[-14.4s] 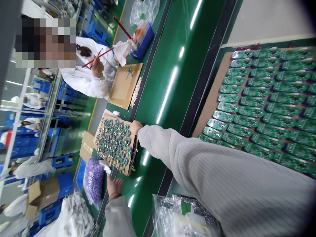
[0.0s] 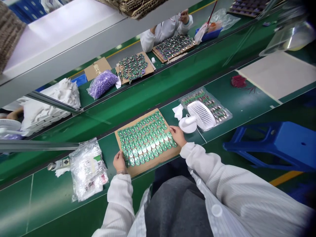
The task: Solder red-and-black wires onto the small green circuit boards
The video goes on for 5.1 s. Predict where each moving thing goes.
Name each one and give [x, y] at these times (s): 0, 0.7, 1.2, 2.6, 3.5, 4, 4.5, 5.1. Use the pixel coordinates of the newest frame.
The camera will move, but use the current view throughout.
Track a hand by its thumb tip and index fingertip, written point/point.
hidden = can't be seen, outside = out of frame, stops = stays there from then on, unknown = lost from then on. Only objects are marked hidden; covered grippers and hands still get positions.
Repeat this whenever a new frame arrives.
cardboard sheet of green circuit boards: [146, 140] [136, 144] [176, 130] [290, 84] [287, 82] [291, 80] stops
left hand: [123, 150]/[122, 150] [101, 160]/[100, 157] [121, 144]/[118, 132] [258, 91]/[255, 90] [260, 88]/[257, 90] [297, 95]/[289, 100] outside [309, 97]/[310, 101]
right hand: [168, 128]/[169, 126] [168, 121]/[168, 120] [239, 84]/[232, 86] outside outside/[313, 70] [290, 56]/[285, 58] [271, 59]/[267, 61] outside

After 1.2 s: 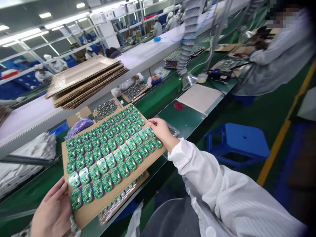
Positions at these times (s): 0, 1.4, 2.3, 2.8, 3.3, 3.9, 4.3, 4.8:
cardboard sheet of green circuit boards: [112, 160] [204, 104] [205, 103] [205, 102] [208, 101] [207, 102] [208, 101] [209, 105]
left hand: [71, 183]/[69, 174] [188, 113]/[187, 112] [190, 110]/[190, 111] [208, 110]/[207, 114] [222, 108]/[223, 112] [215, 111]/[217, 113] [193, 93]/[189, 94] [188, 96]/[185, 96]
right hand: [147, 121]/[148, 121] [220, 94]/[219, 95] [216, 92]/[216, 93] [200, 88]/[200, 89] [193, 91]/[192, 92] [244, 101]/[245, 102] [225, 112]/[219, 115] [227, 108]/[224, 111]

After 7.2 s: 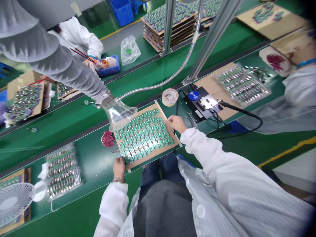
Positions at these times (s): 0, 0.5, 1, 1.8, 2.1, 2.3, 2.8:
right hand: [168, 122]/[169, 120] [171, 131]/[175, 129] [182, 132]/[185, 128] [176, 134]/[178, 131] [175, 139]/[175, 137] [174, 145]/[174, 143] [171, 154]/[172, 151]

